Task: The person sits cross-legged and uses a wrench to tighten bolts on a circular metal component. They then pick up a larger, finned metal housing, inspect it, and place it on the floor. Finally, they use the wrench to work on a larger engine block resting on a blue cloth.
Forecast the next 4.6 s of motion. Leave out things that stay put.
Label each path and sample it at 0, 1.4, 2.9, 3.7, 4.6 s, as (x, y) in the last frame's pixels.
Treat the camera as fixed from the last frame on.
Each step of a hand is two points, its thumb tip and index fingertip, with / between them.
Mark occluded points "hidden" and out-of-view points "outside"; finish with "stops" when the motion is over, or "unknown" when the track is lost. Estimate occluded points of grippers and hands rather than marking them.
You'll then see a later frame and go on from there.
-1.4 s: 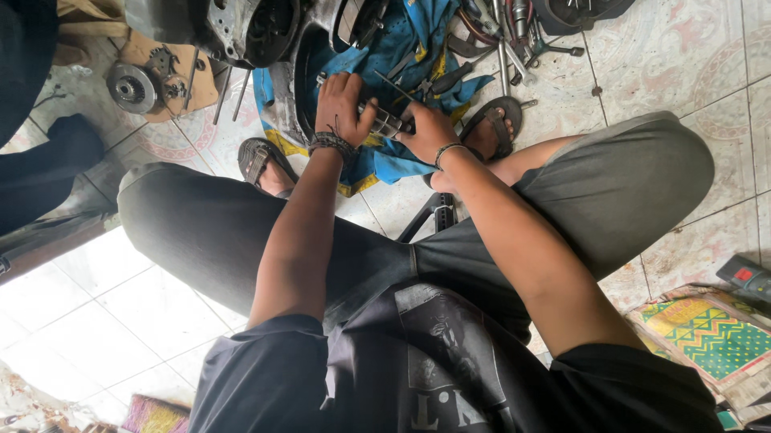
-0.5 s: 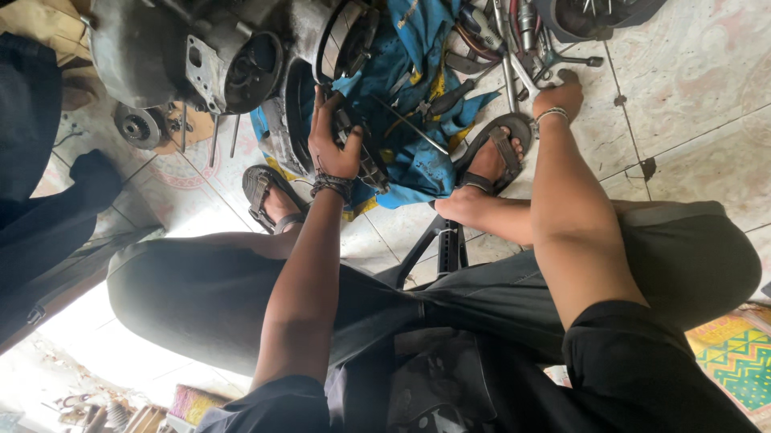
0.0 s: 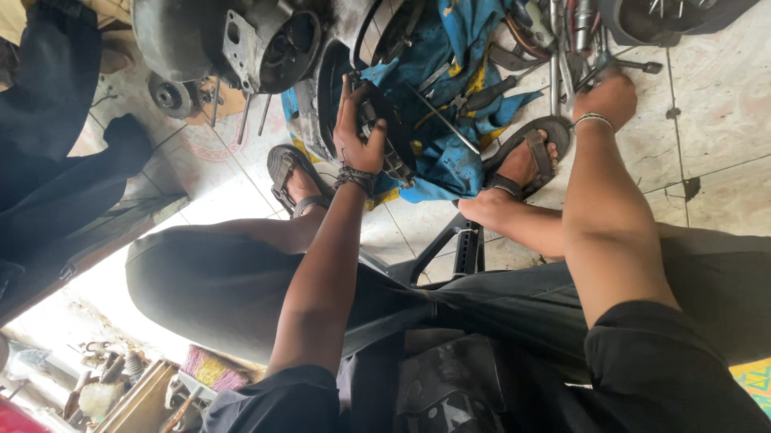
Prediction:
ribbed metal engine cover: (383, 135) (386, 160) (355, 133) (334, 151) (336, 127)
small silver wrench: (567, 79) hidden hidden hidden (357, 158)
left hand: (388, 122)/(371, 84) (394, 145)/(374, 109) (331, 117)/(328, 119) (336, 150)/(312, 125) (338, 124)/(320, 103)
right hand: (585, 97)/(601, 80) (573, 134)/(580, 147) (367, 186)/(384, 176) (317, 135)/(332, 140) (358, 130)/(358, 133)

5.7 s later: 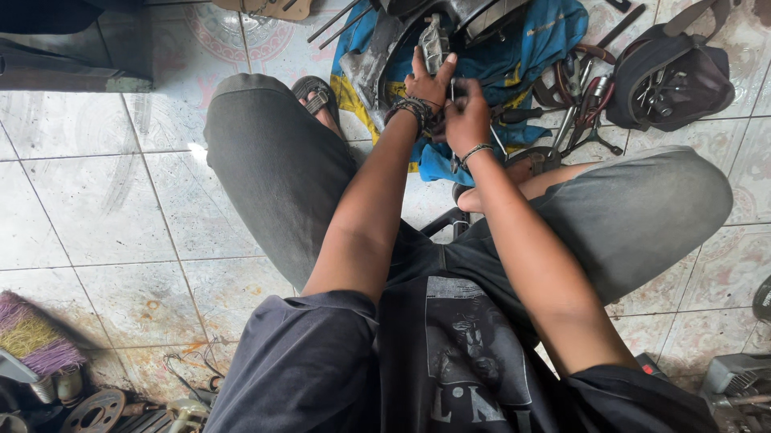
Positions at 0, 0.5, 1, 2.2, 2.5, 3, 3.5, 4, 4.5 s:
small silver wrench: (453, 91) (455, 91) (460, 93) (463, 85) (455, 85) (459, 94) (471, 89) (460, 86) (460, 89)
left hand: (464, 60)/(425, 40) (463, 41)/(419, 40) (469, 39)/(420, 36) (476, 37)/(425, 35) (467, 38)/(421, 38) stops
right hand: (451, 103)/(452, 85) (452, 109)/(456, 84) (456, 103)/(463, 77) (458, 101)/(457, 85) (459, 101)/(458, 87) (457, 101)/(459, 81) (467, 101)/(470, 81) (458, 98)/(458, 90) (460, 102)/(464, 91)

